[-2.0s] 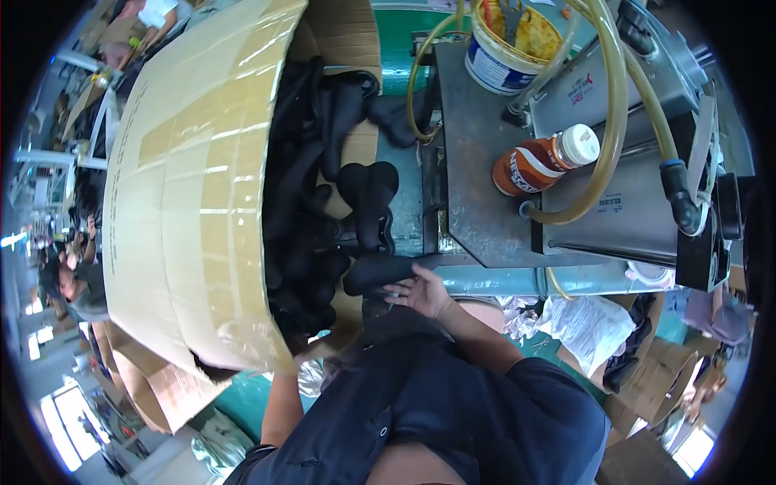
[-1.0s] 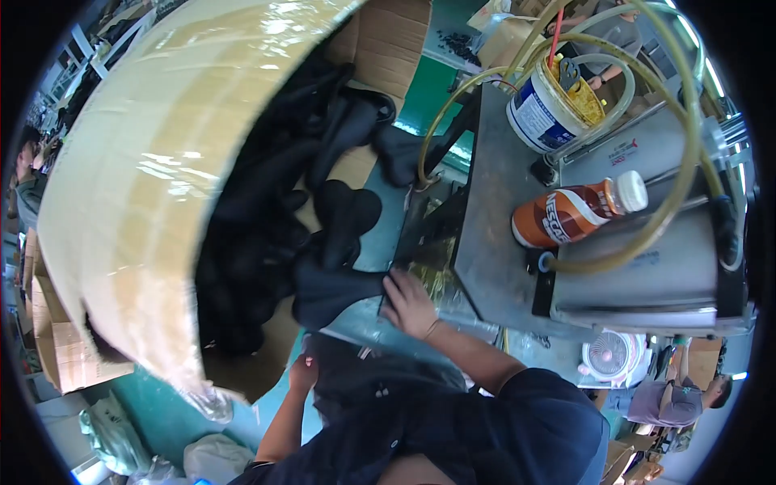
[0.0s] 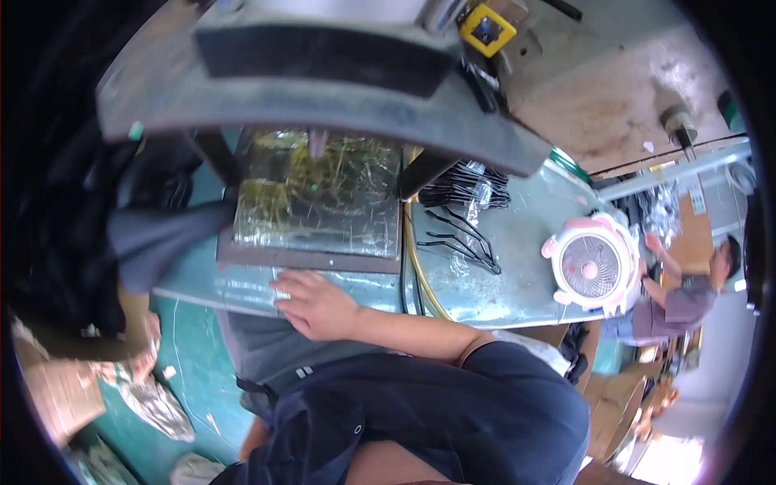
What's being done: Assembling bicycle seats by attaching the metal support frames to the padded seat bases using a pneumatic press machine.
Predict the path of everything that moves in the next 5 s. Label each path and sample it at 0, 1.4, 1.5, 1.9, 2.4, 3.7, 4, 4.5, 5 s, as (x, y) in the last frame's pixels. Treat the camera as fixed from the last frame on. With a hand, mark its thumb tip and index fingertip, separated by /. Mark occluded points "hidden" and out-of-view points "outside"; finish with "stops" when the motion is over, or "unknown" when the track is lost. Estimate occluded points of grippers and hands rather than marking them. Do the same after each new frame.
black padded bicycle seat: (158, 240) (155, 231) (173, 234) (268, 297) (300, 307) (289, 273) (289, 273) (293, 277) (299, 272)
black metal seat rail: (464, 236) (455, 235) (471, 238) (417, 284) (366, 256) (309, 279) (297, 285) (303, 287) (300, 268)
left hand: (268, 372)/(266, 371) (178, 255)/(180, 202) (194, 251)/(187, 201) (301, 329)/(317, 295) (282, 304)/(283, 263) (238, 242)/(250, 232) (238, 237)/(249, 228) (244, 236)/(257, 227) (267, 257)/(268, 239)
right hand: (290, 316)/(281, 305) (480, 263)/(486, 233) (494, 271)/(501, 242) (412, 292)/(428, 255) (361, 281)/(379, 235) (315, 289)/(309, 278) (298, 281)/(294, 270) (301, 281)/(291, 272) (296, 260)/(290, 245)

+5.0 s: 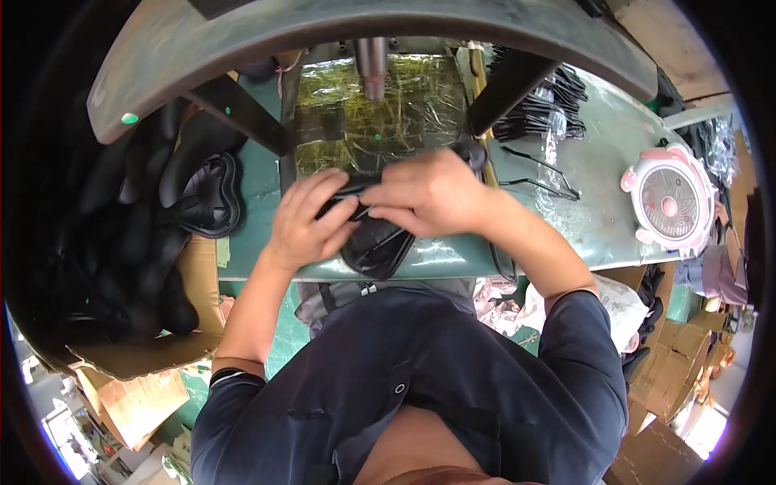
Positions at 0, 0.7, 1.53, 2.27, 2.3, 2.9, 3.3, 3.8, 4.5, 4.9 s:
black padded bicycle seat: (382, 221) (360, 120) (388, 213) (595, 39) (595, 39) (595, 39) (595, 39) (595, 39) hidden hidden
black metal seat rail: (382, 216) (367, 109) hidden hidden hidden hidden hidden hidden hidden hidden
red utility knife: hidden hidden hidden hidden hidden hidden hidden (635, 165) (579, 125) (609, 126)
left hand: (342, 209)/(341, 190) (359, 136)/(348, 145) (346, 190)/(348, 182) (427, 224)/(432, 222) (425, 229)/(431, 226) (427, 250)/(434, 233) (435, 249)/(442, 232) (444, 242)/(450, 226) (444, 238)/(448, 223) (443, 235)/(446, 225)
right hand: (377, 207)/(368, 191) (388, 139)/(393, 104) (463, 200)/(477, 152) (703, 287)/(707, 287) (700, 278)/(703, 276) (676, 217)/(681, 210) (689, 247)/(689, 246) (639, 183)/(645, 163) (585, 137)/(591, 123) (607, 136)/(614, 121)

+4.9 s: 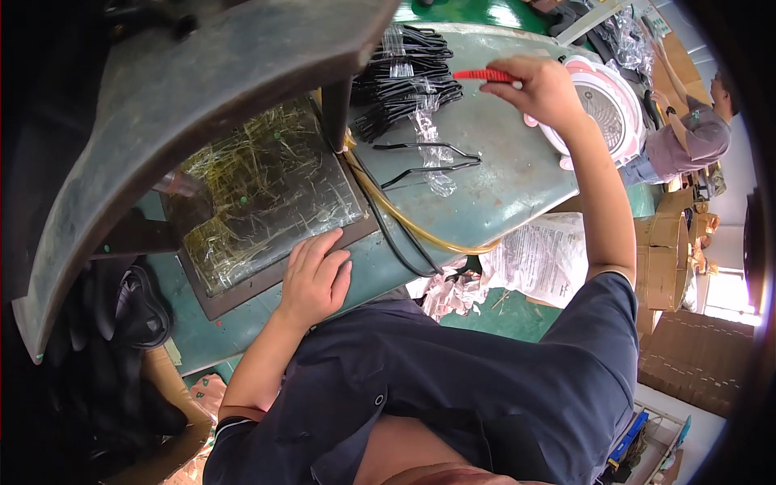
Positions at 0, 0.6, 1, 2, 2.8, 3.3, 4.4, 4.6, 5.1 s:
red utility knife: (485, 76) (435, 59) (463, 62) hidden (461, 21) hidden (490, 105) stops
right hand: (486, 88)/(489, 68) (437, 73)/(444, 57) (464, 71)/(474, 61) (434, 15)/(442, 6) (456, 32)/(467, 24) (490, 8)/(507, 14) unknown

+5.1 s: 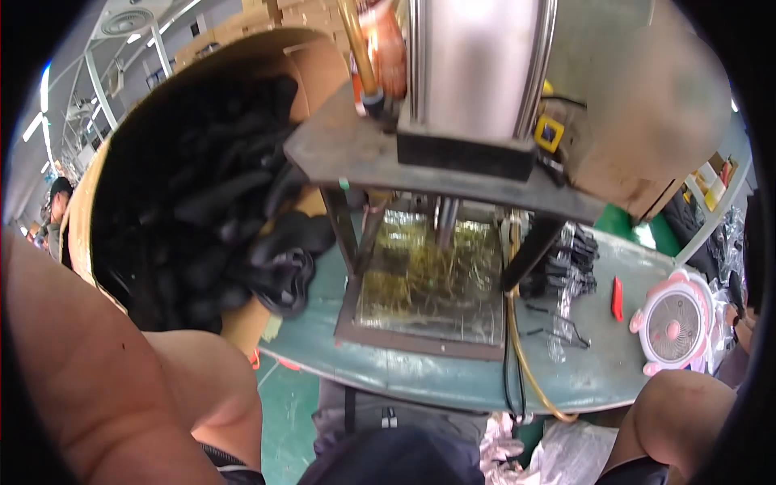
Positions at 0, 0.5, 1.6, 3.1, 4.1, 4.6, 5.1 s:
black padded bicycle seat: hidden hidden (258, 269) (415, 357) (415, 354) (412, 362) (438, 282)
black metal seat rail: (558, 327) (558, 327) (573, 325) (424, 365) (418, 360) (416, 366) (443, 276)

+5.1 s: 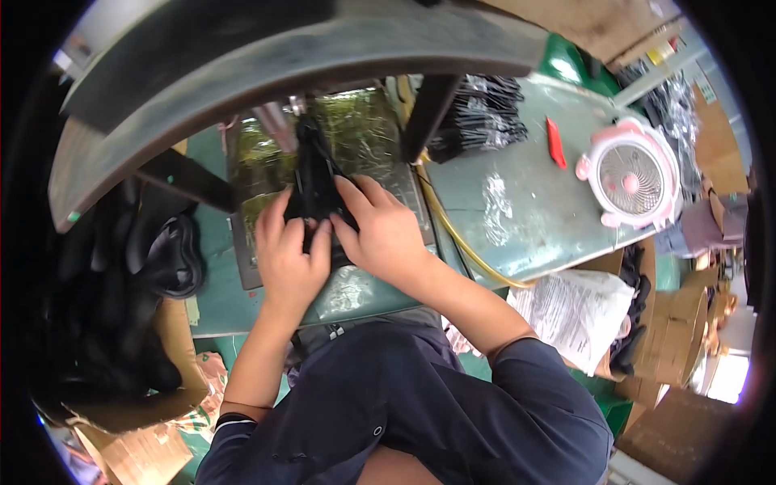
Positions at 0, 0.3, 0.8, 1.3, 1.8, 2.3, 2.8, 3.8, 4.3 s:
black padded bicycle seat: (315, 182) (305, 164) (311, 195) (538, 149) hidden hidden hidden hidden hidden
black metal seat rail: (316, 173) (306, 152) (306, 180) hidden hidden hidden hidden hidden hidden
black padded bicycle seat: (152, 218) (152, 218) (152, 218) (148, 215) (146, 213) (214, 264) (285, 270) (314, 248) (312, 247)
bundle of black metal rails: (480, 132) (480, 132) (480, 132) (480, 132) (469, 135) (472, 182) (482, 180) stops
black metal seat rail: hidden hidden hidden hidden hidden hidden hidden (501, 231) (505, 278)
left hand: (315, 225)/(302, 225) (296, 187)/(285, 195) (294, 198)/(271, 175) (202, 254)/(189, 243) (136, 224)/(121, 228) (285, 286)/(277, 263) (282, 245)/(271, 204) (283, 240)/(256, 219) (282, 241)/(256, 223)
right hand: (333, 222)/(341, 179) (322, 184)/(328, 148) (334, 194)/(353, 146) (475, 178)/(486, 162) (498, 145)/(491, 106) (509, 189)/(494, 153) (536, 174)/(525, 166) (521, 239)/(514, 228) (527, 268)/(520, 251)

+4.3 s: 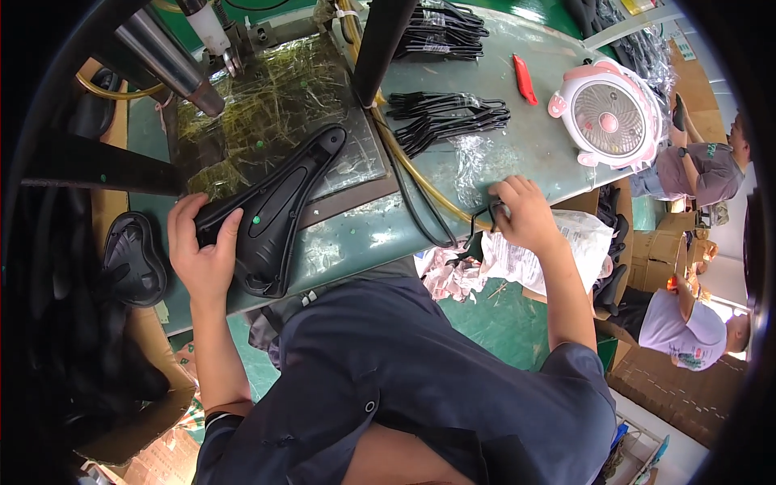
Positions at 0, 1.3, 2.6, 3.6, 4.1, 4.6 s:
black padded bicycle seat: (267, 212) (279, 232) (261, 161) (345, 223) (514, 15) outside
black metal seat rail: (480, 221) (296, 247) (263, 144) (325, 199) hidden hidden
black padded bicycle seat: (131, 261) (131, 261) (131, 261) (131, 261) (131, 261) (165, 285)
left hand: (233, 211)/(203, 197) (200, 221)/(214, 204) (267, 196)/(243, 191) (299, 211)/(289, 173) (115, 288)/(101, 307) (161, 319)/(151, 307)
right hand: (503, 210)/(494, 192) (309, 232)/(304, 224) (285, 186)/(288, 136) (359, 167)/(349, 119) (510, 10)/(497, 13) (501, 116)/(482, 89)

